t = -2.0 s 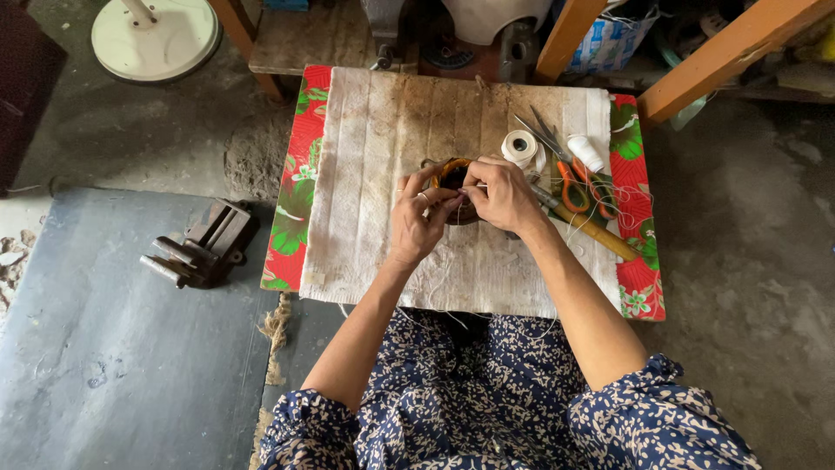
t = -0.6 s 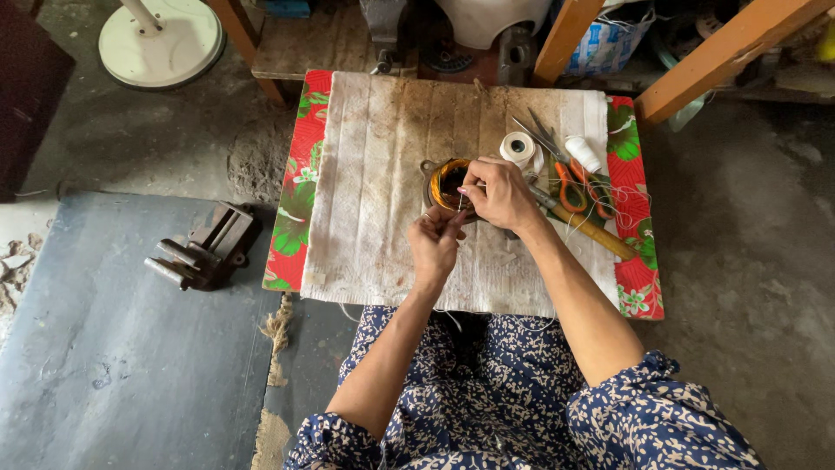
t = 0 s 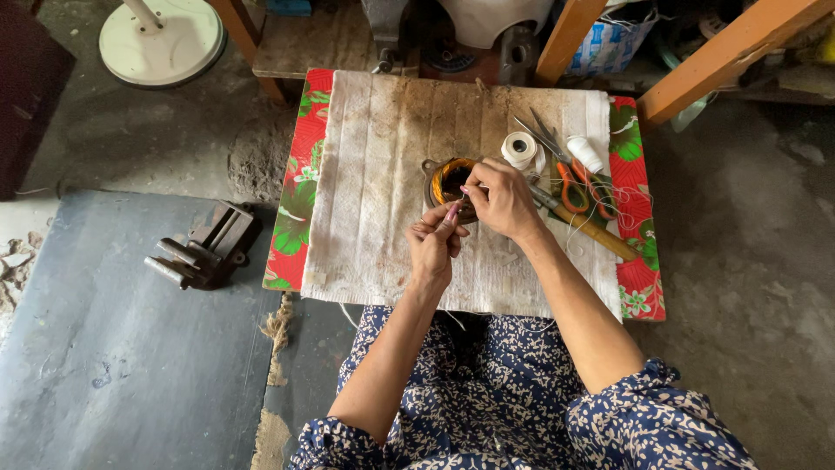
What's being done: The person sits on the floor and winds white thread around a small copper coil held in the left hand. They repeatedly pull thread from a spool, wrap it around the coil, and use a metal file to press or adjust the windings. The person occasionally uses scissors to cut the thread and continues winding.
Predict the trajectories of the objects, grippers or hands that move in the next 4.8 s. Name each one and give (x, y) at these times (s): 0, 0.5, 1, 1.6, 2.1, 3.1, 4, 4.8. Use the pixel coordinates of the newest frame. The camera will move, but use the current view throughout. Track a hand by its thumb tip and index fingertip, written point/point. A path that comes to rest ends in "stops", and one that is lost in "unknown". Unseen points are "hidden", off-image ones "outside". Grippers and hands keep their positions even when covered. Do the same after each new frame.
right hand: (464, 186)/(475, 189) (471, 210)/(478, 209) (464, 203)/(467, 203) (457, 194)/(457, 191) (465, 200)/(459, 198) (462, 195)/(462, 199) (470, 193)/(471, 198) (464, 202)/(466, 197)

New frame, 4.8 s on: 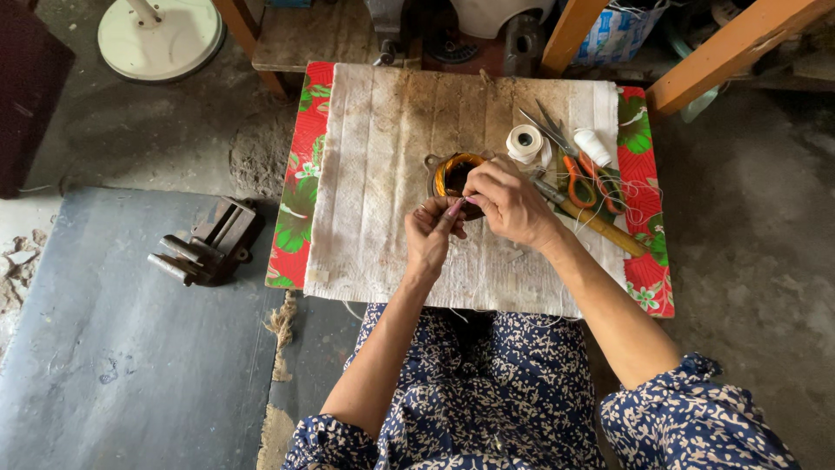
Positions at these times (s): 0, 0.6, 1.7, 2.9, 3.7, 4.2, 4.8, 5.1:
left hand: (456, 204)/(460, 205) (458, 204)/(463, 203) (454, 204)/(458, 202) (461, 242)/(462, 253) (362, 221)/(360, 216) (532, 265)/(530, 214) (233, 224)/(241, 240) (350, 205)/(343, 218)
right hand: (469, 199)/(471, 193) (471, 194)/(469, 192) (467, 188)/(481, 186) (512, 158)/(513, 150) (564, 225)/(572, 209) (532, 244)/(532, 239) (504, 261)/(502, 256) (530, 175)/(531, 166)

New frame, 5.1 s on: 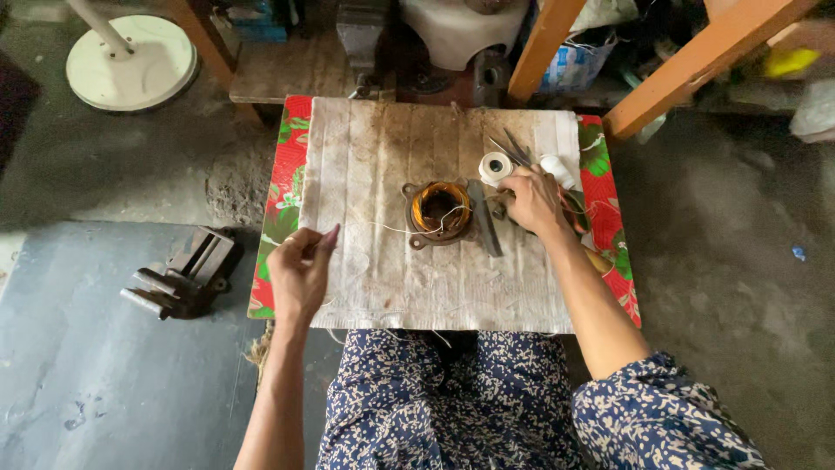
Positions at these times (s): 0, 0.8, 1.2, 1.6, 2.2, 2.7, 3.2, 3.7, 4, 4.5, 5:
short white thread: (432, 231) (432, 231) (432, 231) (432, 231) (432, 231) (445, 219) (442, 214) (424, 229) (426, 231) (426, 231) (439, 229)
long white thread: (582, 213) (483, 235) (482, 215) (492, 213) (454, 243) (480, 230) (479, 237) (462, 234) (468, 241) (466, 244) (462, 246)
left hand: (331, 233)/(324, 246) (465, 288)/(430, 196) (407, 235)/(413, 245) (406, 297)/(396, 297) (466, 254)/(462, 246) (446, 208)/(435, 200) (443, 200)/(436, 204) (401, 236)/(391, 232) (378, 226)/(371, 221) (383, 183)/(372, 164) (434, 220)/(433, 215)
right hand: (502, 197)/(502, 188) (489, 235)/(487, 231) (546, 191)/(541, 190) (592, 154)/(593, 165) (457, 248)/(468, 252) (504, 240)/(498, 234) (506, 239)/(498, 225) (486, 252)/(484, 252) (483, 269)/(484, 270) (479, 273)/(482, 273) (478, 274)/(481, 274)

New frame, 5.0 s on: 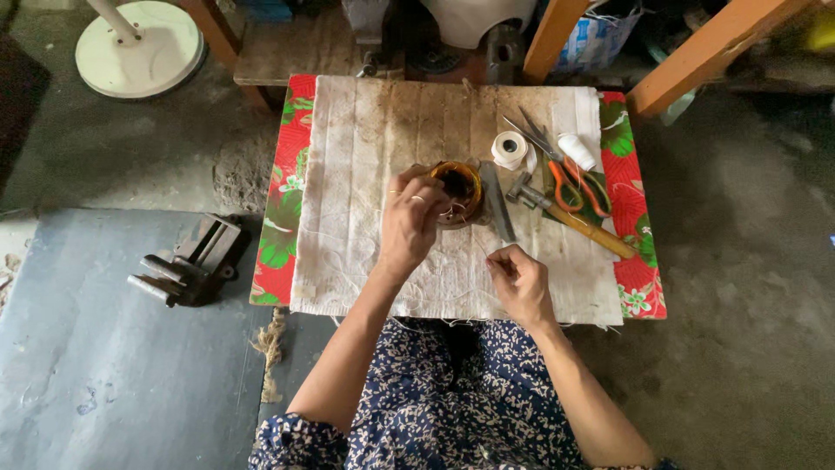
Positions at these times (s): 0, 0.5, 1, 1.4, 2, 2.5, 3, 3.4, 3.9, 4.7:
long white thread: (475, 232) (478, 237) (471, 233) (473, 229) (465, 222) (475, 249) (495, 223) (494, 220) (508, 218) (469, 208)
left hand: (445, 203)/(444, 198) (425, 214)/(413, 218) (430, 182)/(428, 169) (460, 182)/(441, 188) (455, 192)/(439, 180) (441, 149)/(428, 151) (489, 205)/(489, 208) (544, 302)/(532, 257) (381, 201)/(393, 233) (409, 200)/(415, 218)
right hand: (491, 262)/(494, 263) (494, 261)/(496, 261) (485, 259)/(487, 259) (475, 244)/(479, 243) (462, 227)/(466, 225) (489, 263)/(474, 262) (486, 227)/(482, 200) (518, 228)/(509, 208) (554, 246)/(547, 230) (476, 212)/(493, 202)

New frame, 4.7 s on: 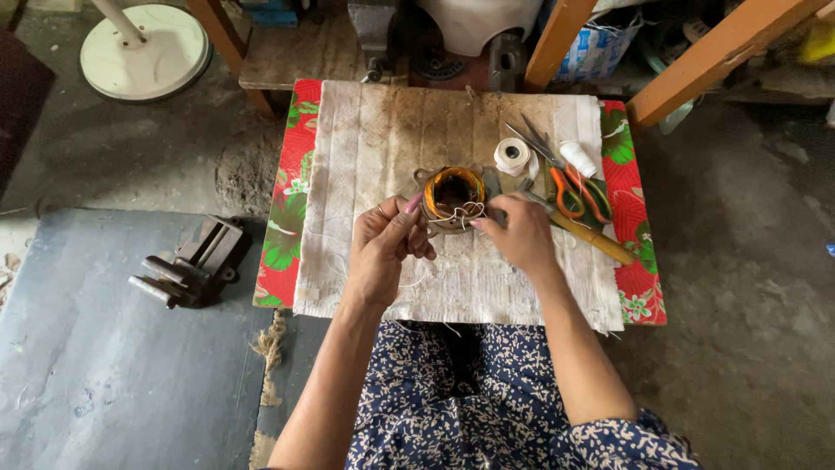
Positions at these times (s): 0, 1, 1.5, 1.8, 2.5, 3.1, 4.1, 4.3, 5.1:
short white thread: (444, 218) (450, 216) (453, 217) (452, 217) (452, 216) (454, 216) (455, 223) (456, 220) (464, 217)
long white thread: (470, 213) (469, 206) (497, 211) (472, 205) (472, 205) (530, 214) (548, 227) (548, 235) (484, 239)
left hand: (411, 205)/(416, 222) (434, 212)/(439, 233) (438, 214)/(443, 234) (437, 215)/(441, 235) (439, 214)/(444, 235) (438, 218)/(445, 237) (468, 241)/(464, 253) (467, 246)/(466, 233) (451, 224)/(459, 194)
right hand: (475, 217)/(493, 207) (481, 209)/(491, 208) (574, 213)/(595, 194) (479, 208)/(489, 206) (483, 213)/(494, 203) (616, 240)/(617, 235) (517, 270)/(522, 271) (541, 290)/(546, 287) (483, 256)/(484, 258)

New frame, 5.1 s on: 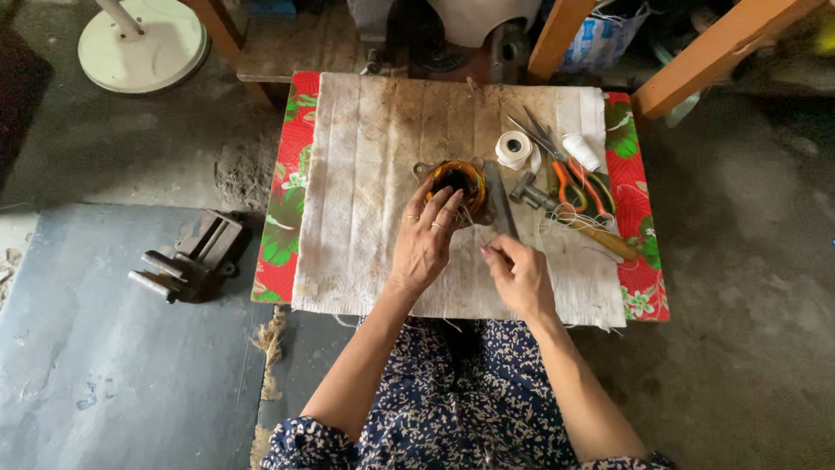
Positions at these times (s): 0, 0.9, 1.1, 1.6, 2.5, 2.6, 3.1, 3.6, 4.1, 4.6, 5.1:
long white thread: (485, 235) (515, 210) (483, 211) (482, 212) (475, 218) (471, 217) (487, 204) (477, 216) (468, 218) stops
left hand: (452, 220)/(460, 190) (457, 228)/(444, 213) (466, 230)/(448, 208) (460, 224)/(449, 217) (426, 225)/(419, 223) (426, 223)/(418, 224) (422, 226)/(416, 226) (447, 232)/(438, 227) (439, 212)/(434, 219) (450, 223)/(457, 196) (451, 221)/(454, 201)
right hand: (484, 252)/(485, 254) (514, 223)/(531, 206) (483, 227)/(495, 205) (491, 221)/(496, 207) (483, 221)/(486, 218) (485, 228)/(485, 225) (507, 206)/(502, 210) (487, 216)/(489, 220) (472, 222)/(471, 219) (471, 220)/(473, 224) (469, 220)/(480, 231)

